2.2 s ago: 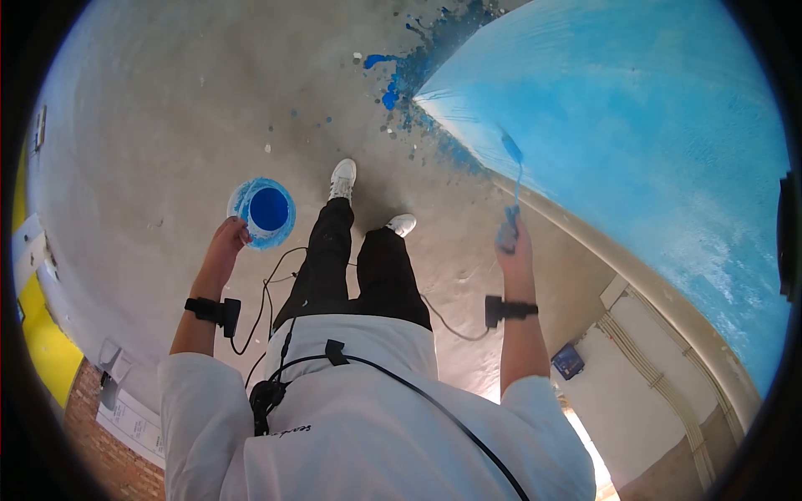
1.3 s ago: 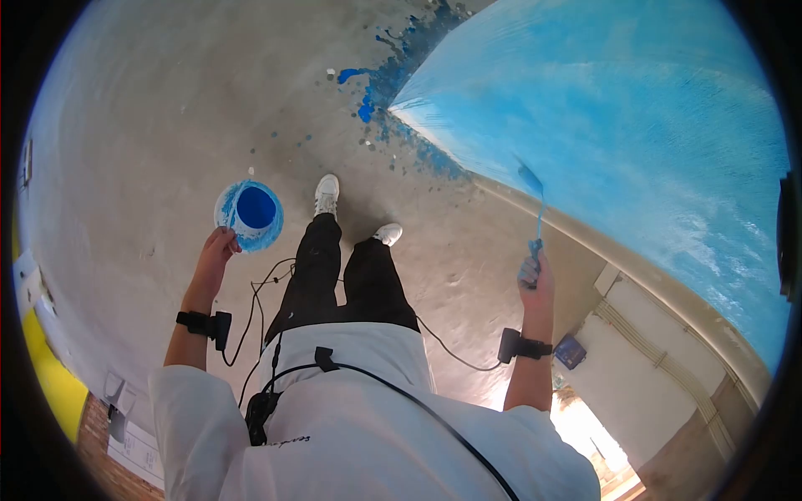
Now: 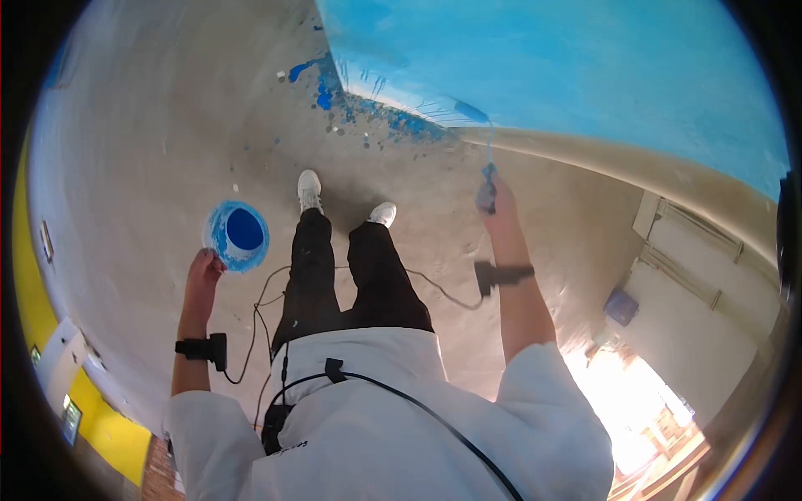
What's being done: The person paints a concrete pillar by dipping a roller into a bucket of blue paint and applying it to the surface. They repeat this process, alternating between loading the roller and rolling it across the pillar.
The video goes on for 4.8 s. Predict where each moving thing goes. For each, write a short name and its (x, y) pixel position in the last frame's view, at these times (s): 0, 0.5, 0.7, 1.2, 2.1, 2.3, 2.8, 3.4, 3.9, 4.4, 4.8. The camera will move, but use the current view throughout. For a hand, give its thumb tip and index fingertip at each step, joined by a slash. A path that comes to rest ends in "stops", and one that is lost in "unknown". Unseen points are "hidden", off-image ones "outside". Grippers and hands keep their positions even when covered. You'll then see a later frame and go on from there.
bucket of blue paint: (237, 235) (261, 222) (268, 230) (280, 227) (292, 233) (292, 229) (293, 242) (228, 289) (213, 291) hidden hidden
small paint roller: (489, 145) (474, 141) (518, 156) (492, 149) (528, 165) (512, 160) (513, 207) (530, 287) (519, 298) (501, 313) (483, 327)
left hand: (208, 255)/(214, 260) (227, 249)/(232, 254) (234, 250)/(240, 256) (247, 253)/(251, 258) (263, 253)/(265, 258) (263, 252)/(267, 258) (242, 257)/(248, 263) (188, 283)/(196, 285) (189, 265)/(188, 260) outside/(136, 478) (148, 455)/(148, 445)
right hand: (492, 174)/(488, 179) (473, 159)/(470, 162) (522, 189)/(517, 192) (494, 164)/(492, 169) (527, 195)/(522, 198) (510, 182)/(506, 186) (504, 229)/(500, 234) (510, 320)/(510, 321) (492, 330)/(493, 335) (403, 272)/(406, 268) (462, 326)/(462, 315)

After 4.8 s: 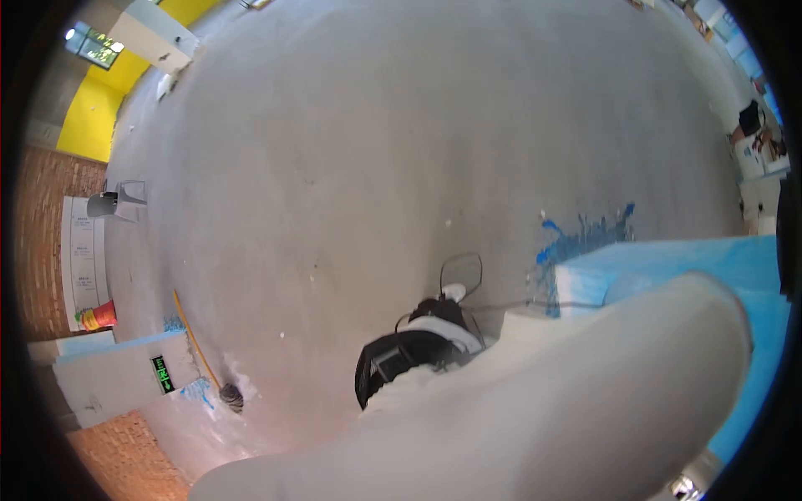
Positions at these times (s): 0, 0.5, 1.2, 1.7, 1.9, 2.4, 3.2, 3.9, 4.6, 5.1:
bucket of blue paint: hidden hidden (598, 330) (599, 321) (600, 323) (607, 322) (616, 327) (617, 292) (622, 266) (624, 259)
small paint roller: (567, 429) (571, 421) (591, 397) (596, 363) (589, 351) (593, 363) (598, 367) (602, 343) (607, 317) (614, 305)
left hand: (590, 320)/(587, 316) (647, 354)/(644, 346) (625, 319)/(620, 326) (638, 317)/(629, 326) (639, 324)/(627, 333) (633, 311)/(623, 319) (637, 311)/(627, 318) (638, 292)/(621, 290) (642, 264)/(629, 264) (640, 262)/(629, 264)
right hand: (526, 432)/(529, 427) (546, 434)/(545, 435) (565, 438)/(573, 433) (591, 391)/(595, 390) (581, 359)/(586, 361) (584, 382)/(588, 380) (587, 389)/(599, 378) (593, 369)/(598, 360) (604, 331)/(596, 343) (606, 343)/(602, 349)

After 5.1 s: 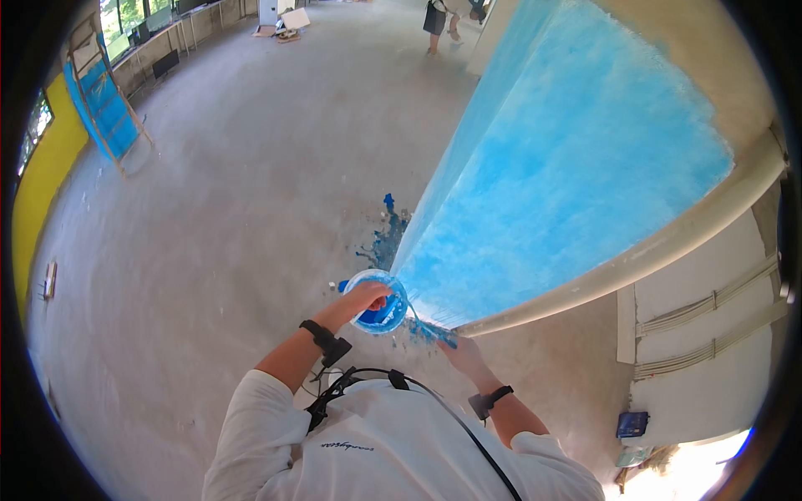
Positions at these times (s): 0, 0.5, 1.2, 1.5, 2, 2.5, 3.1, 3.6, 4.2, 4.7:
bucket of blue paint: (377, 304) (362, 297) (342, 329) (356, 333) (355, 335) (337, 339) (322, 334) (337, 342) (375, 355) (381, 361)
small paint roller: (417, 319) (428, 315) (430, 306) (425, 304) (451, 314) (431, 304) (434, 302) (443, 314) (451, 317) (467, 322)
left hand: (390, 291)/(385, 302) (363, 300)/(364, 304) (339, 339)/(340, 337) (353, 350)/(354, 346) (357, 354)/(357, 349) (342, 360)/(341, 355) (328, 356)/(328, 349) (340, 360)/(339, 354) (372, 372)/(372, 369) (380, 380)/(380, 375)
right hand: (439, 345)/(447, 344) (450, 340)/(457, 339) (444, 323)/(450, 321) (436, 323)/(442, 323) (454, 336)/(459, 339) (445, 322)/(452, 324) (447, 322)/(455, 323) (447, 337)/(454, 339) (458, 328)/(455, 332) (478, 339)/(474, 340)

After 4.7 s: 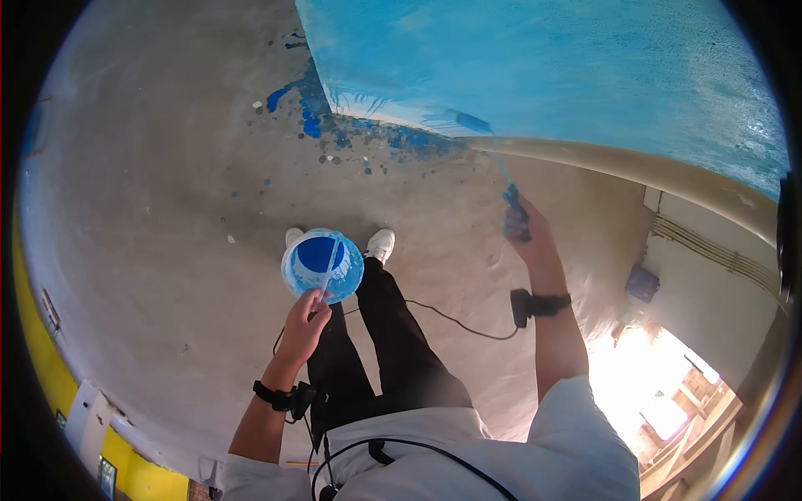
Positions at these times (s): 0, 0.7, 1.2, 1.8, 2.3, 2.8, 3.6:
bucket of blue paint: (322, 266) (328, 259) (351, 257) (354, 257) (309, 270) (265, 323) (306, 237)
small paint roller: (497, 155) (512, 162) (486, 155) (511, 172) (523, 299) (549, 403) (430, 218)
left hand: (327, 312)/(326, 297) (330, 302)/(329, 292) (343, 302)/(342, 290) (344, 298)/(343, 291) (308, 293)/(299, 296) (268, 324)/(258, 325) (308, 248)/(300, 252)
right hand: (521, 196)/(513, 200) (522, 193)/(516, 199) (491, 170)/(486, 176) (516, 201)/(510, 207) (529, 332)/(523, 334) (551, 441)/(547, 438) (460, 250)/(464, 243)

